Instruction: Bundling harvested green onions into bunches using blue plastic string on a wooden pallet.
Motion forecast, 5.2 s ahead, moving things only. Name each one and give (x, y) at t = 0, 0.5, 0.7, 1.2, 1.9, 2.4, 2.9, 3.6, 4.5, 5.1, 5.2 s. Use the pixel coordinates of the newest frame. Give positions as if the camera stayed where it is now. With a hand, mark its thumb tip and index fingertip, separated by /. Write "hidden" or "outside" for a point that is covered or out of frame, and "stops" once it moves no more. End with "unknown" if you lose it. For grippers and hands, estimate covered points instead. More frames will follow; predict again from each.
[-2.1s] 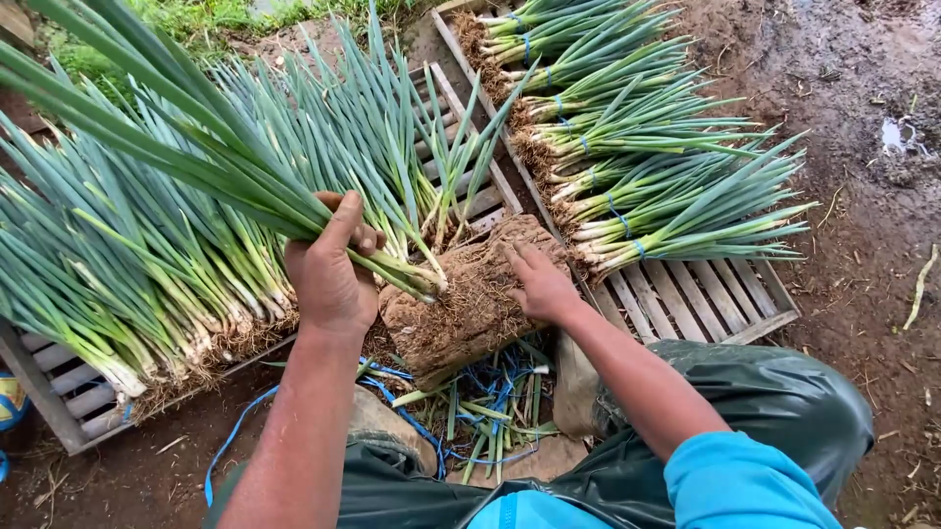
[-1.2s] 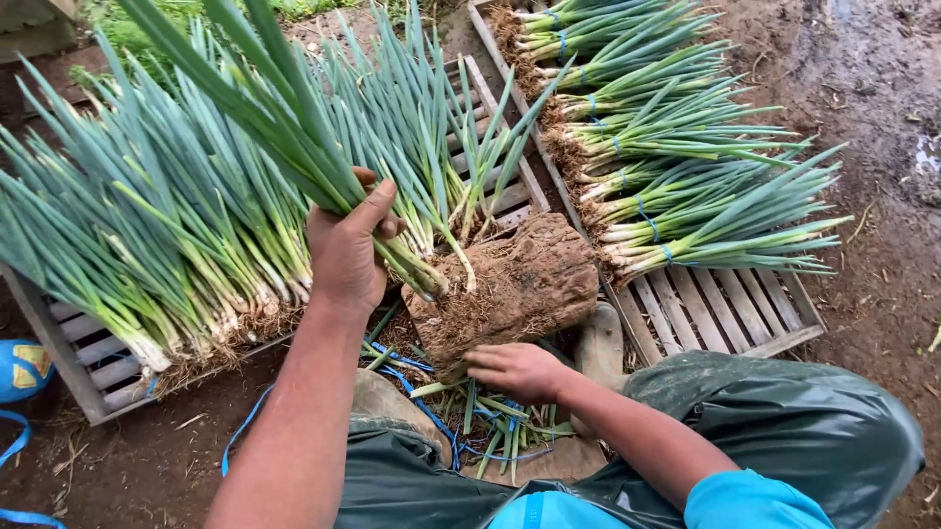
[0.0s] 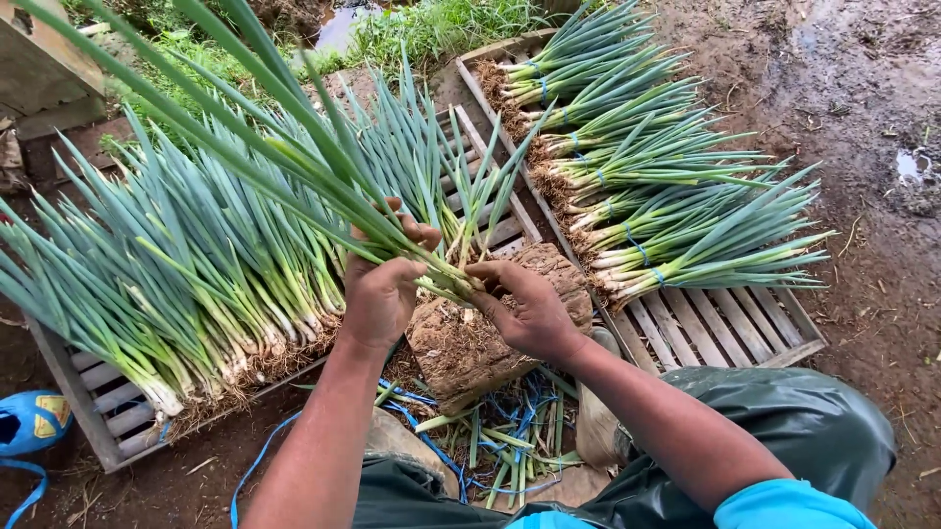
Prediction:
bunch of green onions: (331, 184) (355, 188) (386, 186) (431, 203) (464, 210) (329, 182) (293, 185) (301, 175) (322, 181) (277, 196) (270, 195)
single green onion: (415, 236) (415, 236) (415, 236) (415, 236) (415, 236) (415, 236) (418, 237) (465, 142) (368, 127) hidden hidden
left hand: (424, 267)/(398, 202) (442, 281)/(420, 192) (452, 289)/(442, 202) (484, 304)/(473, 220) (496, 277)/(498, 248) (412, 225)/(397, 206) (376, 210)/(364, 212) (388, 203)/(377, 206) (405, 203)/(414, 209) (365, 189)/(357, 203) (351, 189)/(348, 203)
right hand: (472, 292)/(464, 265) (484, 289)/(477, 265) (475, 291)/(471, 276) (477, 288)/(481, 280) (492, 268)/(489, 273) (523, 273)/(524, 272) (464, 303)/(473, 299) (474, 254)/(476, 235) (456, 284)/(455, 260) (493, 298)/(492, 306) (509, 301)/(505, 308)

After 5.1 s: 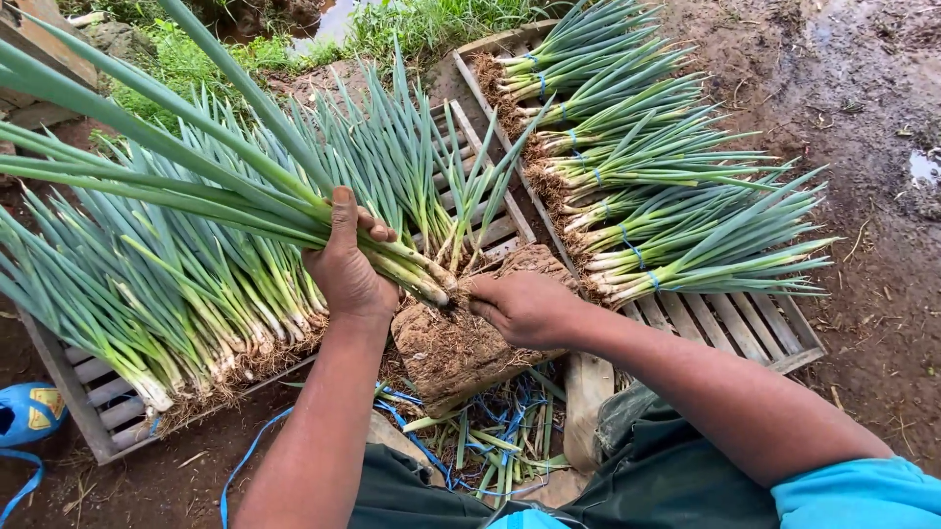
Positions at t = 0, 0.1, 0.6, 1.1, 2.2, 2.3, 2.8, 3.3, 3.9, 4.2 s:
bunch of green onions: (250, 198) (242, 198) (236, 197) (243, 201) (265, 202) (273, 203) (293, 202) (239, 207) (226, 209) (225, 212)
left hand: (342, 191)/(335, 205) (328, 191)/(325, 206) (318, 191)/(317, 209) (329, 195)/(323, 211) (374, 203)/(362, 217) (385, 205)/(370, 220) (417, 216)/(414, 237) (341, 198)/(335, 227) (329, 198)/(322, 223) (330, 196)/(323, 226)
right hand: (476, 304)/(475, 311) (493, 306)/(490, 313) (484, 318)/(481, 323) (458, 306)/(463, 315) (457, 311)/(449, 266) (438, 319)/(443, 255) (434, 321)/(437, 265) (461, 324)/(452, 243) (466, 280)/(464, 294) (466, 286)/(466, 298)

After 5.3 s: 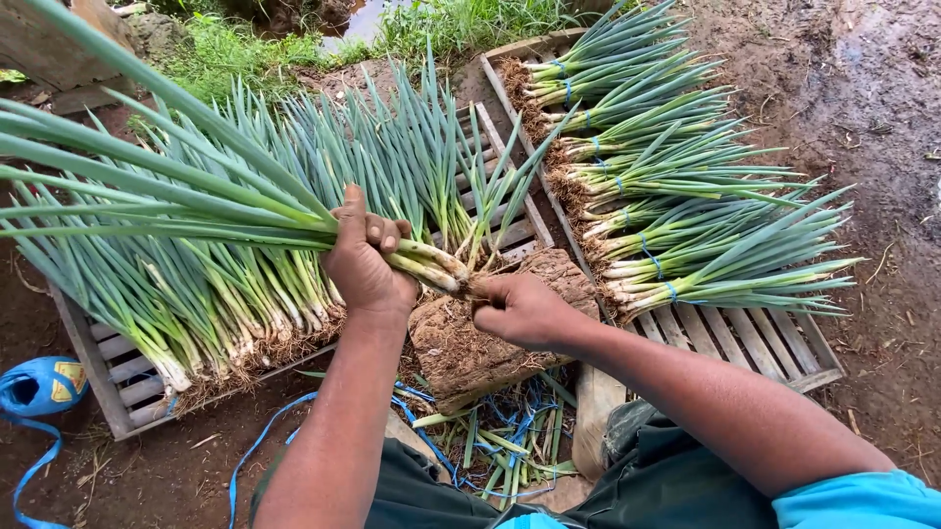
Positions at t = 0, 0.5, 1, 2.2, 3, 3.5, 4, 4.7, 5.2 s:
bunch of green onions: (250, 206) (245, 201) (235, 195) (236, 197) (251, 190) (221, 202) (235, 182) (201, 187) (268, 159)
single green onion: hidden hidden hidden hidden hidden hidden hidden (406, 192) (441, 131)
left hand: (348, 191)/(347, 222) (336, 187)/(332, 214) (330, 181)/(327, 213) (334, 194)/(324, 215) (363, 208)/(350, 222) (335, 202)/(317, 220) (331, 207)/(312, 210) (310, 204)/(292, 210) (376, 212)/(362, 214)
right hand: (481, 324)/(470, 329) (479, 286)/(470, 254) (501, 315)/(499, 321) (473, 305)/(469, 277) (473, 310)/(473, 303) (512, 337)/(531, 343) (521, 277)/(513, 274) (416, 284)/(429, 271) (459, 237)/(450, 212)

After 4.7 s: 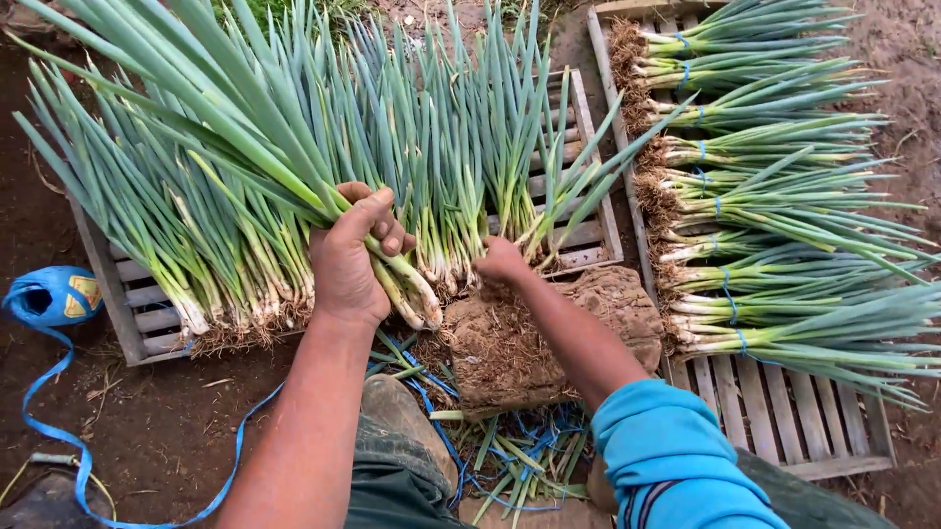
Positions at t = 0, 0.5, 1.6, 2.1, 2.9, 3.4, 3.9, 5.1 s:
bunch of green onions: (265, 154) (354, 136) (427, 186) (429, 191) (404, 192) (393, 185) (378, 190) (304, 157)
single green onion: (473, 162) (569, 130) hidden hidden hidden hidden hidden hidden
left hand: (390, 195)/(367, 197) (470, 224)/(450, 219) (543, 261)/(567, 250) (536, 280)/(536, 237) (517, 264)/(506, 216) (526, 255)/(513, 228) (512, 244)/(497, 226) (423, 194)/(404, 217)
right hand: (465, 268)/(479, 254) (554, 265)/(548, 229) (581, 348)/(572, 320) (566, 364)/(559, 339) (577, 348)/(547, 315) (581, 331)/(555, 315) (530, 358)/(541, 275) (508, 254)/(523, 261)

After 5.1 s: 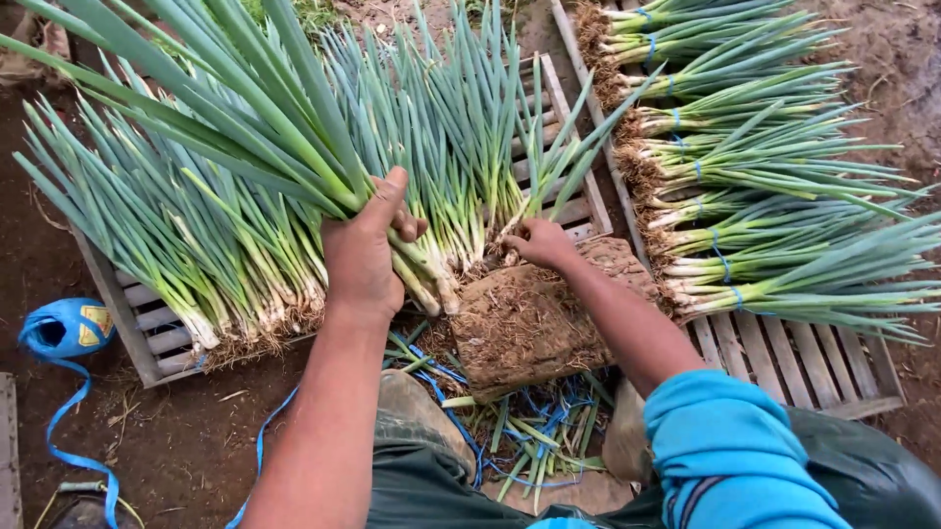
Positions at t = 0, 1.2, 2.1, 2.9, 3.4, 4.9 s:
bunch of green onions: (287, 147) (292, 141) (451, 161) (463, 164) (445, 159) (435, 153)
small clump of green onions: (493, 147) (500, 165) (652, 189) (785, 189) (793, 179) (759, 203)
left hand: (403, 172)/(388, 196) (405, 174)/(389, 199) (593, 261)/(543, 211) (569, 256)/(553, 220) (548, 249)/(539, 215) (546, 243)/(521, 207)
right hand: (500, 237)/(516, 243) (562, 223)/(568, 229) (580, 303)/(572, 257) (571, 266)/(582, 220) (572, 253)/(581, 215) (551, 298)/(550, 252)

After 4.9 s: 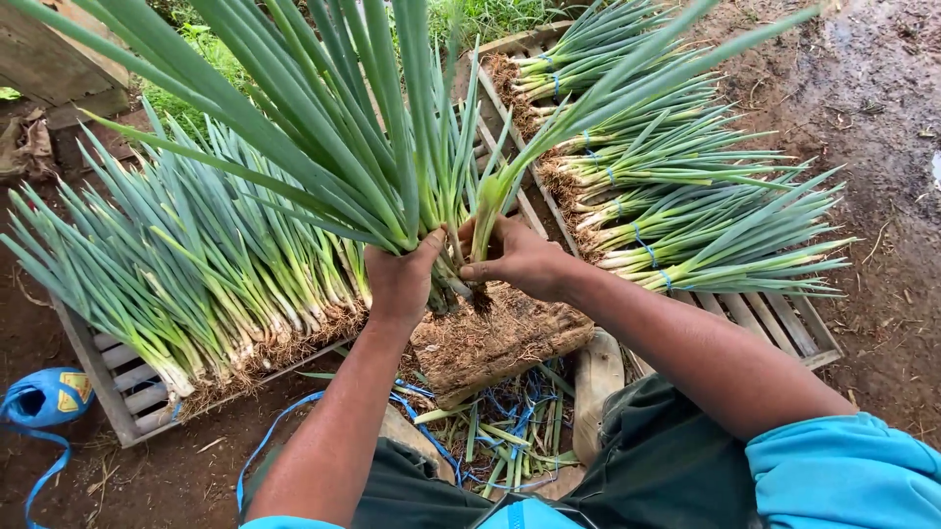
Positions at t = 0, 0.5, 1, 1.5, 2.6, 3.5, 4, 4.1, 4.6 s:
bunch of green onions: (346, 169) (329, 166) (232, 181) (287, 176) (236, 199) (260, 178) (256, 179) (255, 178) (243, 178)
small clump of green onions: (537, 147) (548, 150) (586, 164) (367, 161) hidden hidden hidden hidden hidden
left hand: (451, 231)/(427, 205) (439, 230)/(419, 211) (381, 208)/(352, 197) (429, 222)/(404, 202) (380, 204)/(345, 193) (422, 219)/(387, 202) (420, 216)/(392, 197) (418, 215)/(377, 190) (416, 211)/(372, 189)
right hand: (461, 275)/(461, 241) (466, 257)/(475, 238) (506, 276)/(520, 258) (450, 279)/(442, 247) (487, 277)/(471, 263) (482, 272)/(467, 260) (482, 224)/(481, 257) (470, 242)/(475, 256) (478, 251)/(476, 233)

